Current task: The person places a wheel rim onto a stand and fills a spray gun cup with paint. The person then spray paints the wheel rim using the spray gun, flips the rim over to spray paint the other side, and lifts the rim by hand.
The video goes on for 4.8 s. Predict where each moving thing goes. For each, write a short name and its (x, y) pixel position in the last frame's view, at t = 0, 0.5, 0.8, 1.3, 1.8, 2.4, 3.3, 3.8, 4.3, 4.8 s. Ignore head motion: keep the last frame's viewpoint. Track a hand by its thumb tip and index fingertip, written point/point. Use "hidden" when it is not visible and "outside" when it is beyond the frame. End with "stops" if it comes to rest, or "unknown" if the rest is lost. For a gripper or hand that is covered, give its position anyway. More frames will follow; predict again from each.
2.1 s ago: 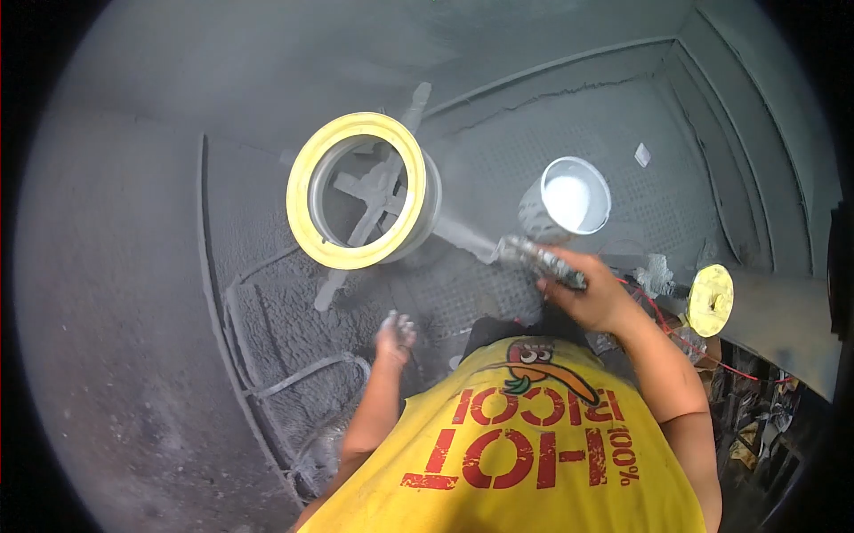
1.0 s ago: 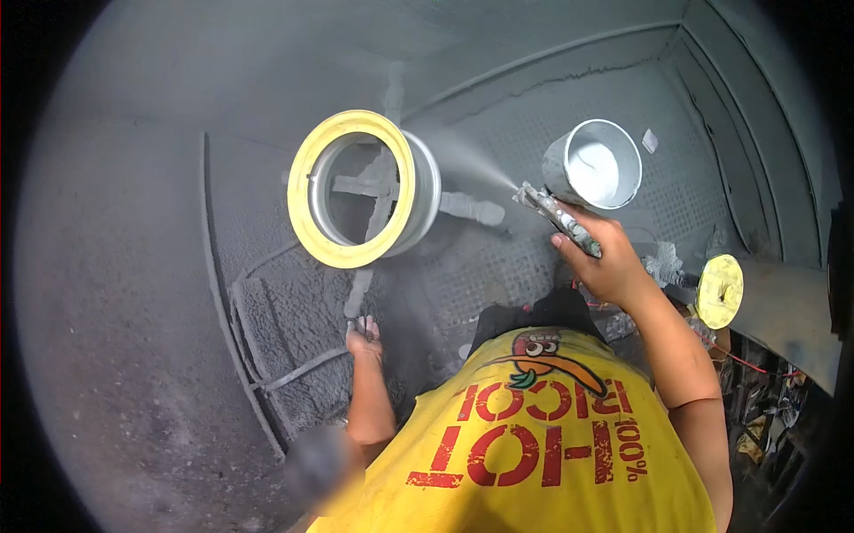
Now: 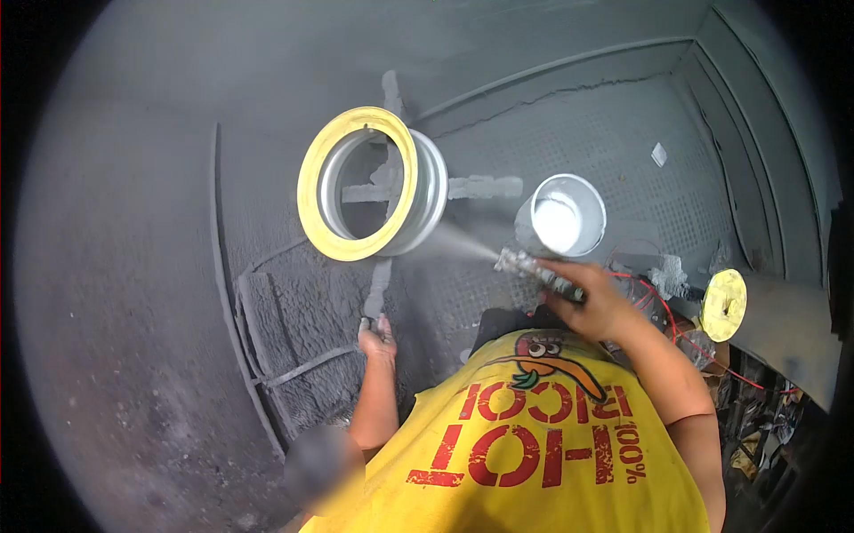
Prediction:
spray gun with paint cup: (544, 261) (536, 282) (579, 212) (560, 260) (593, 271) (585, 195) (465, 181) (461, 156) (421, 195) (436, 176)
gray cross-shaped rotating stand: (395, 191) (393, 197) (392, 190) (394, 189) (394, 193) (390, 192) (381, 193) (380, 194) (381, 201) (392, 194)
left hand: (362, 317)/(369, 314) (435, 299)/(444, 297) (395, 312)/(402, 310) (396, 322)/(403, 318) (447, 304)/(445, 299) (400, 315)/(396, 312) (355, 293)/(340, 283) (400, 317)/(389, 309) (374, 314)/(360, 313) (405, 332)/(410, 329)
right hand: (547, 295)/(538, 263) (544, 323)/(532, 282) (573, 253)/(570, 212) (564, 298)/(557, 264) (607, 318)/(591, 284) (596, 247)/(578, 211) (462, 231)/(455, 204) (461, 200)/(456, 173) (426, 239)/(419, 211) (437, 219)/(431, 193)

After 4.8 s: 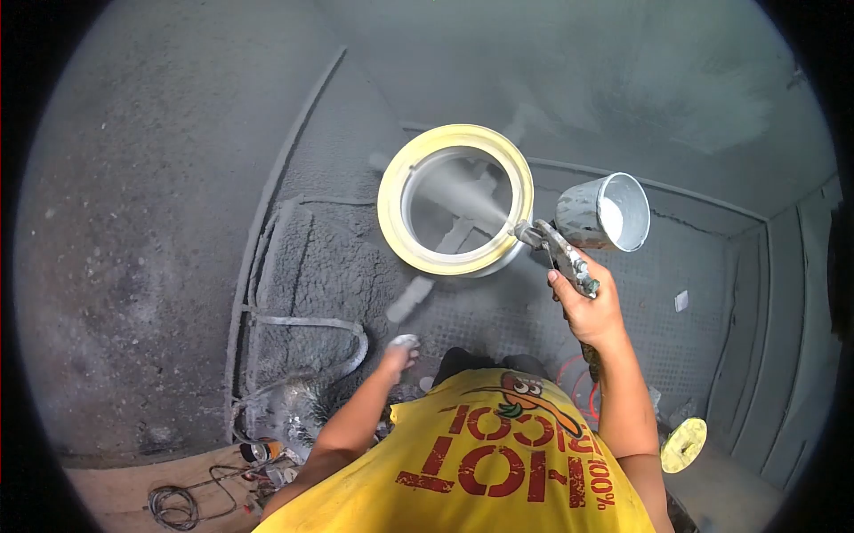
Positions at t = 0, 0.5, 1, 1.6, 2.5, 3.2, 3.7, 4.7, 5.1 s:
yellow and white wheel rim: (455, 200) (470, 196) (454, 190) (439, 202) (492, 192) (468, 188) (469, 185) (480, 189) (604, 147)
spray gun with paint cup: (568, 244) (601, 245) (572, 240) (541, 286) (695, 332) (688, 334) (681, 337) (677, 344) (692, 352)
gray cross-shaped rotating stand: (471, 216) (471, 212) (461, 212) (458, 217) (489, 211) (475, 206) (476, 204) (489, 204) (586, 173)
left hand: (414, 340)/(418, 339) (397, 337)/(400, 337) (391, 330)/(394, 330) (370, 318)/(381, 321) (484, 359)/(483, 357) (453, 349)/(454, 350) (436, 344)/(443, 351) (493, 295)/(527, 282) (630, 422)/(631, 405)
right hand: (553, 278)/(554, 253) (581, 281)/(585, 254) (558, 279)/(563, 268) (542, 329)/(544, 315) (671, 353)/(667, 355) (664, 360)/(660, 363) (659, 363)/(657, 369) (657, 370)/(650, 356) (668, 371)/(658, 364)

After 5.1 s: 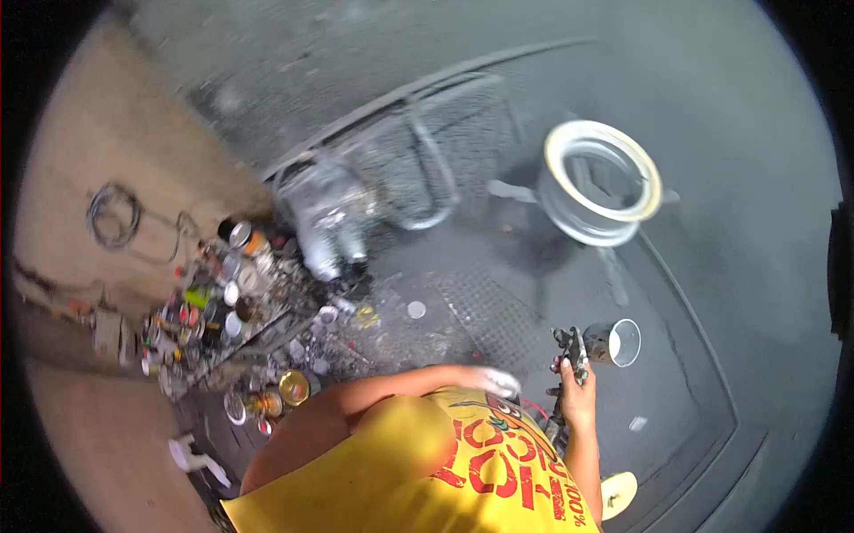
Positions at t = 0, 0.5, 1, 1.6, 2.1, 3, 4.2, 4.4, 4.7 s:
yellow and white wheel rim: (599, 180) (599, 180) (599, 180) (599, 180) (599, 180) (654, 187) (662, 194) (665, 184) (666, 185)
spray gun with paint cup: (584, 349) (379, 227) (329, 167) (314, 174) (315, 166) stops
left hand: (509, 381)/(519, 382) (295, 456)/(311, 445) (298, 462)/(300, 451) (328, 394)/(334, 388) (550, 254)/(550, 253) (602, 141)/(588, 150) (608, 166)/(611, 173) (618, 168)/(618, 171) (618, 172)/(580, 165)
right hand: (561, 359)/(559, 356) (352, 221)/(359, 224) (301, 145)/(314, 158) (284, 207)/(329, 190) (670, 265)/(663, 270) (712, 191)/(714, 205) (718, 183)/(722, 202) (714, 175)/(720, 188) (711, 176)/(715, 183)

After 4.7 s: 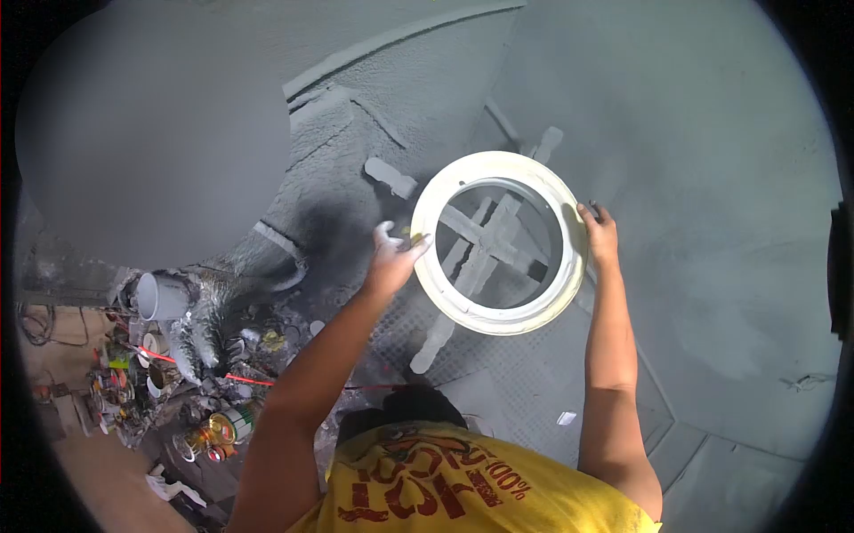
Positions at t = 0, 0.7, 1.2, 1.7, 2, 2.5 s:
yellow and white wheel rim: (499, 243) (501, 246) (503, 246) (507, 244) (481, 280) (209, 513)
left hand: (427, 240)/(388, 226) (402, 223)/(412, 230) (419, 228)/(408, 214) (424, 240)/(406, 211) (358, 330)/(351, 254) outside/(189, 493)
right hand: (581, 208)/(594, 206) (589, 223)/(601, 217) (585, 231)/(597, 222) (594, 239)/(603, 225) (617, 285)/(642, 230) outside

